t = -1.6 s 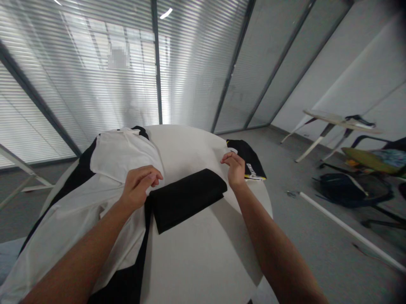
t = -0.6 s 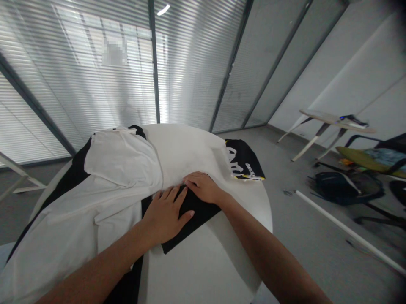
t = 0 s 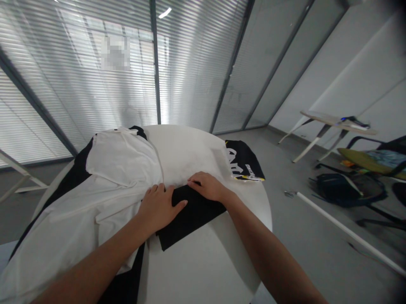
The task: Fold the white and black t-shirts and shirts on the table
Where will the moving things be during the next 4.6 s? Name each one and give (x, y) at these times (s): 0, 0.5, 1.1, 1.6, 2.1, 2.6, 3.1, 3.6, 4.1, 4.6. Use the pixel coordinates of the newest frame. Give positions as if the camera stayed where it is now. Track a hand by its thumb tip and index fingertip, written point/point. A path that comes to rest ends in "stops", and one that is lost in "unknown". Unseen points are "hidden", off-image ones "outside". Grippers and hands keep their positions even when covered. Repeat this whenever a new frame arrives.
folded black t-shirt: (188, 214) (190, 215) (188, 215) (187, 200) (189, 181) (244, 132) (242, 158) (243, 161) stops
left hand: (186, 200)/(175, 190) (183, 197)/(172, 199) (176, 187)/(170, 190) (153, 169)/(155, 165) (152, 175)/(149, 169) (151, 176)/(148, 169) (150, 176)/(148, 170) (150, 176)/(148, 170) (150, 176)/(149, 169) (160, 187)/(156, 179)
right hand: (188, 183)/(188, 186) (191, 179)/(198, 188) (198, 207)/(198, 205) (195, 193)/(197, 194) (199, 177)/(204, 176) (253, 135)/(253, 135) (248, 158)/(249, 159) (236, 149)/(230, 149) (191, 174)/(186, 170) (195, 175)/(190, 174)

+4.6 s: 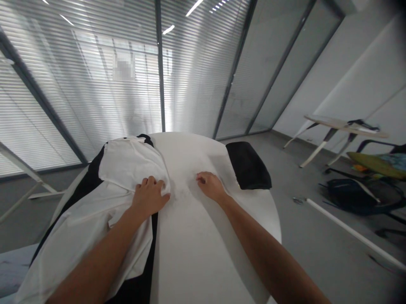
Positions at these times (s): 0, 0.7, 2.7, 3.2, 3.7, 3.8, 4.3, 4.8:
white t-shirt: (110, 214) (110, 214) (123, 204) (135, 199) (144, 200) (146, 201) (151, 209) (155, 210)
left hand: (168, 193)/(163, 185) (162, 177)/(161, 179) (109, 171)/(106, 176) (151, 145)/(151, 147) (206, 167)/(210, 165) (201, 165)/(206, 161) (160, 189)/(160, 189) (168, 199)/(166, 206)
right hand: (201, 181)/(196, 180) (200, 182)/(196, 183) (201, 181)/(195, 180) (203, 182)/(195, 180) (202, 175)/(198, 172) (199, 175)/(197, 167) (214, 169)/(214, 164) (207, 187)/(199, 168)

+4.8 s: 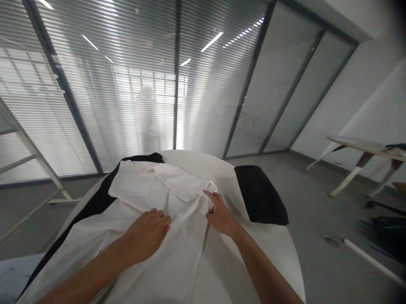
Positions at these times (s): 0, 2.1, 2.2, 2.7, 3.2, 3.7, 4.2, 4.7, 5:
white t-shirt: (155, 235) (158, 237) (158, 236) (164, 231) (165, 233) stops
left hand: (169, 224)/(167, 231) (189, 206)/(187, 206) (184, 199)/(182, 201) (173, 191)/(170, 193) stops

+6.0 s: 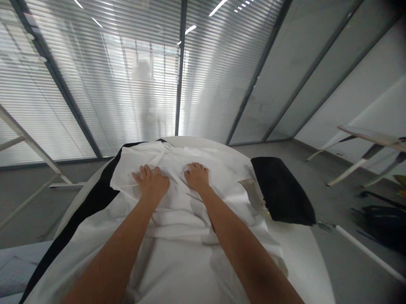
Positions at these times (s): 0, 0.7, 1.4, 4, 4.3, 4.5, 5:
left hand: (163, 176)/(156, 170) (92, 155)/(82, 148) (167, 175)/(167, 169) unknown

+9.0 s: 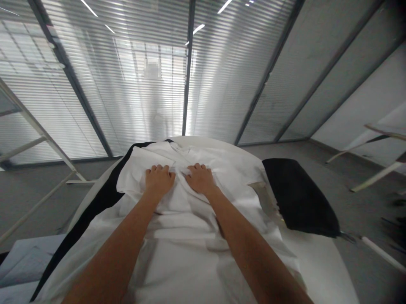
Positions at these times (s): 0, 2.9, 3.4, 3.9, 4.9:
left hand: (171, 173)/(167, 171) (175, 173)/(175, 167) stops
right hand: (187, 175)/(189, 168) (239, 162)/(237, 144) (227, 161)/(222, 150) (222, 168)/(221, 160) (227, 170)/(228, 165)

